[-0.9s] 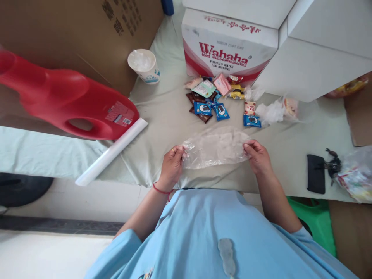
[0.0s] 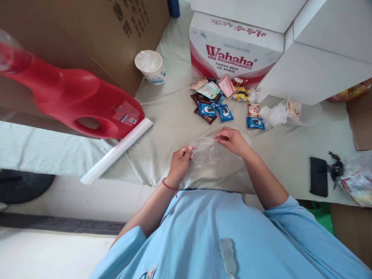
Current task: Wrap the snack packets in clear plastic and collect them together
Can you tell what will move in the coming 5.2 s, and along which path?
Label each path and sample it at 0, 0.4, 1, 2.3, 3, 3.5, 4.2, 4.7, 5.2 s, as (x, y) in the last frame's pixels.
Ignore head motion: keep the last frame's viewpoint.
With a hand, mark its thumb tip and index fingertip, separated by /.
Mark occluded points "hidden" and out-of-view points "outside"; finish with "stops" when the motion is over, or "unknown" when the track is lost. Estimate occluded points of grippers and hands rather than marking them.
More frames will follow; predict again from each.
clear plastic sheet: (210, 153) (215, 151) (219, 149) (226, 148) (207, 148) (211, 147) (213, 152) (213, 147) (211, 145)
left hand: (193, 146)/(196, 153) (198, 143)/(201, 150) (195, 144)/(199, 148) (199, 136)/(190, 133) (178, 145)/(177, 147) (177, 160)/(189, 149) (180, 172)/(184, 172) (189, 154)/(187, 154) (175, 138)/(176, 142)
right hand: (215, 140)/(214, 141) (226, 137)/(224, 133) (218, 136)/(219, 138) (193, 171)/(193, 171) (213, 169)/(209, 164) (230, 169)/(225, 167) (235, 130)/(232, 130) (204, 164)/(197, 161) (201, 171)/(195, 164)

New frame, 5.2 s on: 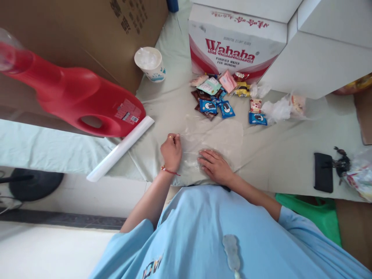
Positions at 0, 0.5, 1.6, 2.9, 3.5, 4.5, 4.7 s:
clear plastic sheet: (212, 142) (214, 142) (209, 144) (212, 159) (208, 160) (216, 155) (214, 150)
left hand: (176, 135)/(178, 139) (184, 132)/(181, 138) (179, 148)/(179, 149) (184, 158)/(181, 155) (178, 161)/(175, 163) (198, 148)/(198, 135) (199, 150)/(197, 137)
right hand: (202, 168)/(196, 161) (200, 172)/(194, 165) (199, 172)/(192, 161) (197, 149)/(194, 138) (200, 145)/(196, 134) (209, 144)/(204, 136) (218, 130)/(213, 127)

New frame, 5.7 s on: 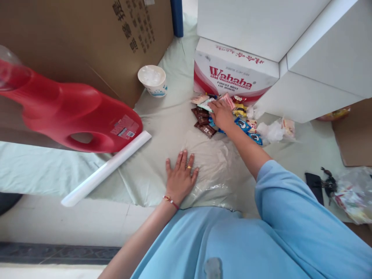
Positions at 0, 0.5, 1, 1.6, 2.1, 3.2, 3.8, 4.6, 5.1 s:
mint green snack packet: (206, 105) (225, 163) (233, 129) (231, 134) stops
pink snack packet: (227, 101) (227, 101) (227, 101) (231, 101) (204, 174) (200, 178) stops
red snack packet: (239, 99) (239, 99) (239, 99) (239, 99) (239, 99) (232, 118) (203, 171) (203, 164) (203, 163)
left hand: (197, 169)/(194, 155) (197, 168)/(194, 154) (196, 168)/(194, 155) (196, 168)/(194, 155) (193, 168)/(195, 155) (192, 167)/(193, 154) (192, 168)/(193, 155) (191, 169)/(192, 155) (175, 179)/(179, 169)
right hand: (212, 112)/(210, 102) (223, 155)/(225, 158) (234, 128)/(235, 128) (234, 107)/(234, 104) (205, 181)/(200, 167) (231, 123)/(228, 117) (206, 180)/(200, 166) (203, 175)/(199, 158) (219, 207)/(216, 198)

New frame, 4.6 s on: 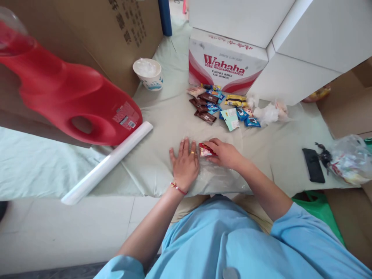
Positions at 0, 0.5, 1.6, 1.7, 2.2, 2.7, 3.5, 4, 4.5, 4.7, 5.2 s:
clear plastic sheet: (215, 163) (215, 163) (215, 163) (215, 163) (215, 163) (209, 163) (211, 153) (205, 150) (211, 150) (210, 148) (208, 151)
red snack packet: (206, 150) (207, 149) (207, 152) (205, 151) (206, 154) (211, 154) (211, 154) (209, 152) (214, 152) (213, 153) (209, 152)
left hand: (196, 155)/(195, 142) (181, 166)/(184, 158) (191, 156)/(193, 143) (191, 156)/(193, 143) (191, 155)/(193, 143) (183, 182)/(186, 177) (189, 145)/(188, 147) (183, 149)/(184, 143) (208, 157)/(215, 151) (209, 158)/(216, 152) (204, 159)/(207, 162)
right hand: (209, 159)/(202, 143) (228, 188)/(224, 180) (208, 159)/(200, 150) (205, 158)/(197, 149) (207, 159)/(198, 151) (232, 188)/(228, 182) (236, 149)/(231, 148) (210, 146)/(208, 148) (215, 133)/(212, 128) (213, 132)/(212, 125) (212, 157)/(203, 154)

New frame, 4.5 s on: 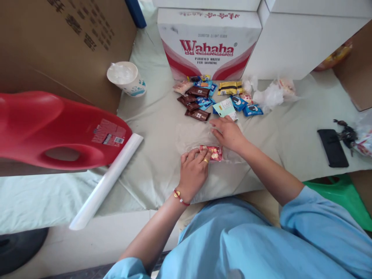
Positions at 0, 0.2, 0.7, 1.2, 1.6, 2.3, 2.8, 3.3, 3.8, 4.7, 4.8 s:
clear plastic sheet: (210, 149) (210, 147) (208, 151) (206, 155) (200, 155) (216, 155) (216, 153) (200, 151) (205, 149) (286, 92) (281, 91)
red snack packet: (213, 153) (212, 154) (208, 153) (203, 153) (206, 153) (206, 152) (207, 150) (200, 149) (205, 149) (286, 92) (281, 91)
left hand: (206, 160)/(214, 152) (207, 161)/(215, 152) (203, 162)/(207, 164) (189, 153)/(185, 147) (177, 148)/(178, 147) (209, 155)/(212, 152) (213, 167)/(214, 150) (211, 167)/(214, 155) (189, 182)/(195, 179) (183, 178)/(187, 174) (184, 179)/(187, 173)
right hand: (211, 131)/(207, 126) (209, 129)/(208, 121) (210, 159)/(201, 157) (210, 161)/(197, 158) (210, 161)/(199, 161) (213, 165)/(203, 163) (232, 158)/(230, 155) (203, 141)/(203, 142) (197, 158)/(196, 146) (294, 77)/(293, 79) (290, 81)/(289, 82)

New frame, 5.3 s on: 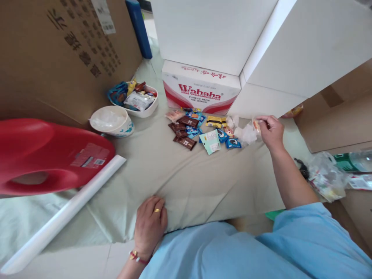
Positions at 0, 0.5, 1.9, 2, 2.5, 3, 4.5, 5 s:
clear plastic sheet: (257, 126) (267, 130) stops
red snack packet: (257, 126) (267, 130) stops
white square bowl: (136, 102) (136, 102) (205, 113) (209, 109) (276, 163) (263, 174) stops
bunch of assorted snack packets: (134, 95) (134, 95) (195, 135) (204, 123) stops
clear plastic sheet: hidden hidden hidden hidden hidden hidden (191, 179) (192, 188)
left hand: (162, 206)/(166, 202) (162, 208)/(168, 202) (161, 208)/(167, 203) (161, 207)/(167, 203) (162, 201)/(166, 200) (187, 193)/(192, 193) (190, 190)/(182, 200) (165, 191)/(156, 203)
right hand: (262, 120)/(256, 119) (168, 126)/(164, 125) (217, 122)/(224, 127) (222, 119)/(229, 124) (279, 182)/(277, 179) (265, 149)/(262, 151) (216, 192)/(217, 179) (216, 179)/(219, 178)

